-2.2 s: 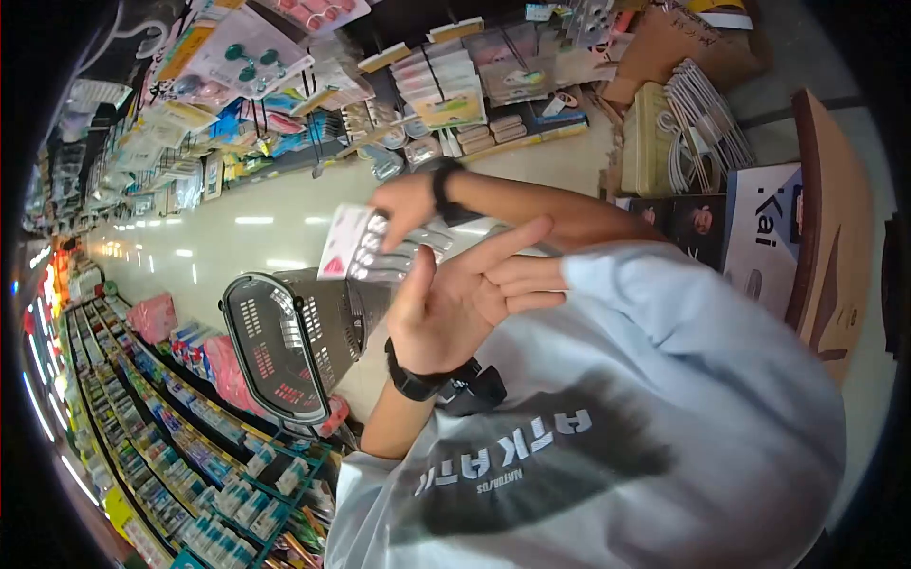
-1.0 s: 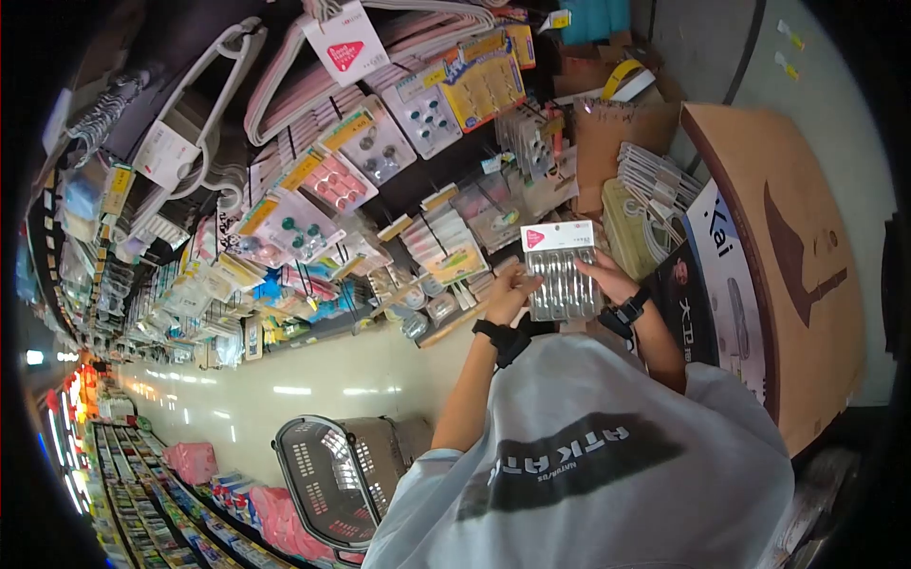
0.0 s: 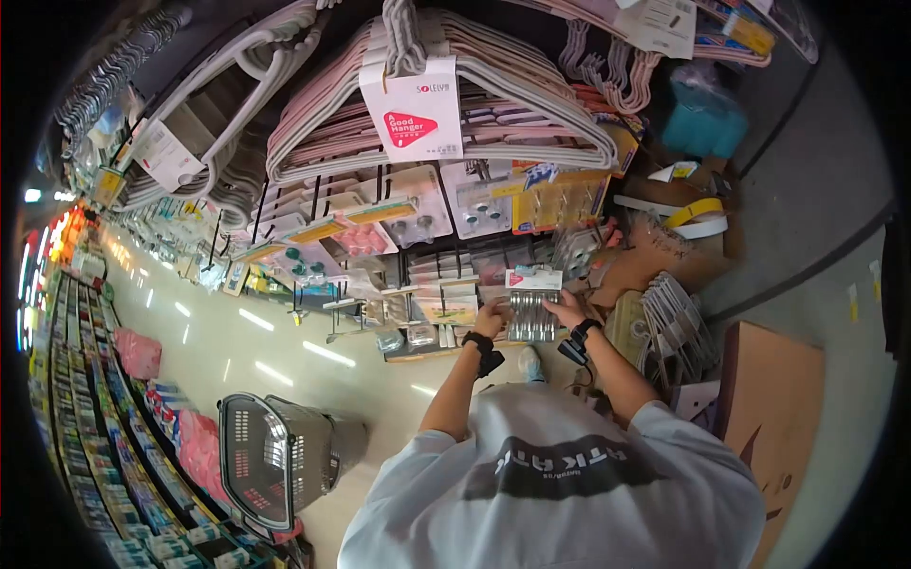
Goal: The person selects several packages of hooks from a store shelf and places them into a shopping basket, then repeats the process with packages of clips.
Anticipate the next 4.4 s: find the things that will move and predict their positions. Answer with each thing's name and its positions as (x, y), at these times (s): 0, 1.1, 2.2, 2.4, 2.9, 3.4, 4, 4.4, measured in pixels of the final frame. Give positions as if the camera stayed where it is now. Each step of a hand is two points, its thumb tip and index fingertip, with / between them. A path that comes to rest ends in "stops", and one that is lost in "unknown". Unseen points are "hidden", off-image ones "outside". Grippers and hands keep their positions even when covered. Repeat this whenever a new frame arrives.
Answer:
clear pack of metal clips with white header card: (532, 306) (540, 293) (529, 272) (519, 267) hidden hidden hidden hidden
left hand: (511, 314)/(508, 300) (520, 307)/(512, 294) (509, 279)/(500, 268) (502, 252)/(490, 245) (495, 323)/(491, 317) (474, 412)/(477, 410) (412, 518)/(411, 505) (369, 494)/(371, 490)
right hand: (544, 300)/(547, 293) (553, 287)/(552, 273) (540, 262)/(539, 250) (532, 245)/(534, 237) (548, 300)/(551, 301) (534, 394)/(535, 392) (475, 472)/(474, 470) (414, 470)/(413, 466)

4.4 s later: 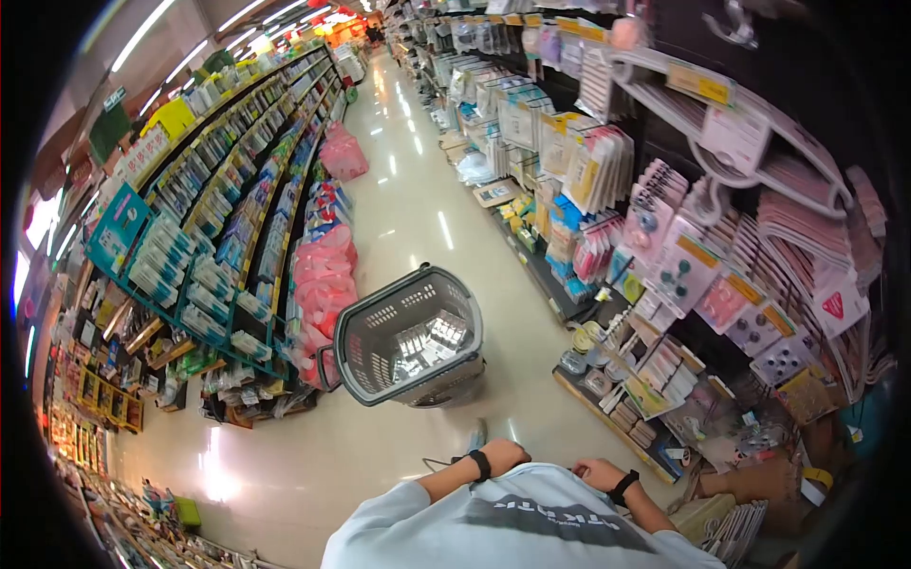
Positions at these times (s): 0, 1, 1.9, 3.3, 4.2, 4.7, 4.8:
left hand: (522, 465)/(524, 463) (477, 419)/(485, 417) (498, 504)/(497, 499) (392, 453)/(398, 453) (443, 421)/(440, 419) (399, 380)/(400, 388) (392, 371)/(393, 378)
right hand: (576, 480)/(575, 476) (532, 438)/(533, 439) unknown

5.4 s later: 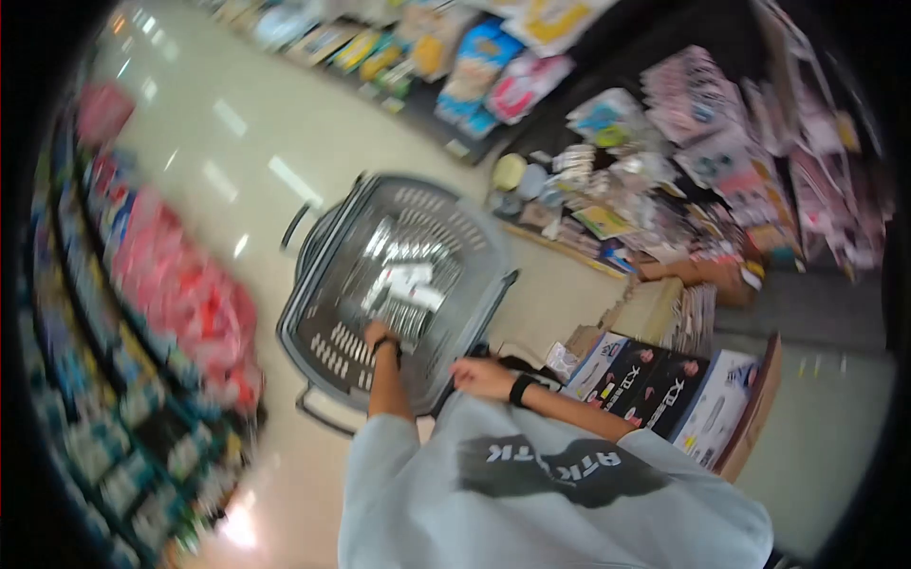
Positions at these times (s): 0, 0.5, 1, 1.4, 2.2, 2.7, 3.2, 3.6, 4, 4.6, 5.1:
clear pack of metal clips with white header card: (404, 316) (408, 313) (420, 316) (433, 317) (660, 303) (683, 336) (691, 283) (697, 261) (701, 250) (706, 254) (701, 240)
left hand: (392, 332)/(385, 332) (391, 327)/(376, 325) (397, 332)/(389, 329) (413, 327)/(407, 327) (653, 327)/(651, 318) (682, 340)/(691, 320) (692, 286)/(693, 269) (700, 260)/(696, 250) (706, 248)/(704, 243) (706, 248)/(705, 240) (705, 240)/(700, 226)
right hand: (460, 384)/(454, 375) (468, 380)/(462, 372) (533, 366)/(523, 361) (510, 364)/(497, 357) (662, 325)/(650, 315) (683, 349)/(675, 342) (694, 295)/(685, 290) (702, 271)/(695, 269) (703, 261)/(702, 256) (714, 262)/(709, 258) (711, 249)/(704, 246)

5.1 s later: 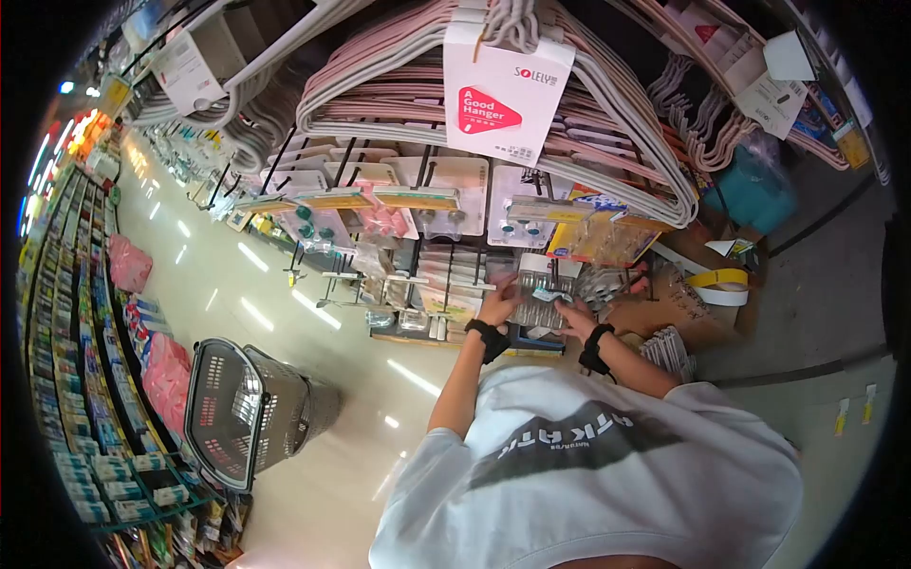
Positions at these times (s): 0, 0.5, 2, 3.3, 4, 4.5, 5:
left hand: (523, 299)/(517, 278) (481, 331)/(480, 323) (280, 502)/(284, 497) (230, 481)/(235, 477) (241, 473)/(244, 469) (240, 446)/(244, 442) (248, 395)/(243, 390)
right hand: (557, 304)/(564, 299) (551, 317)/(548, 322) (314, 480)/(315, 479) (267, 486)/(267, 487) (288, 465)/(289, 461) (271, 452)/(273, 451) (234, 401)/(235, 395)

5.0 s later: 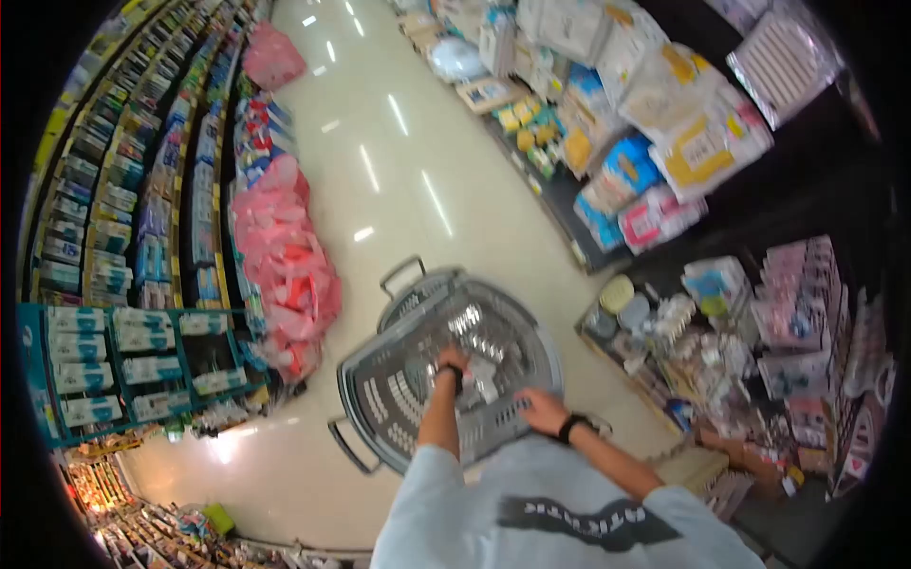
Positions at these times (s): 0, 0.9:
clear pack of metal clips with white header card: (460, 367) (504, 366)
left hand: (468, 356)/(453, 340) (495, 377)/(494, 367)
right hand: (524, 412)/(519, 398) (545, 401)/(539, 395)

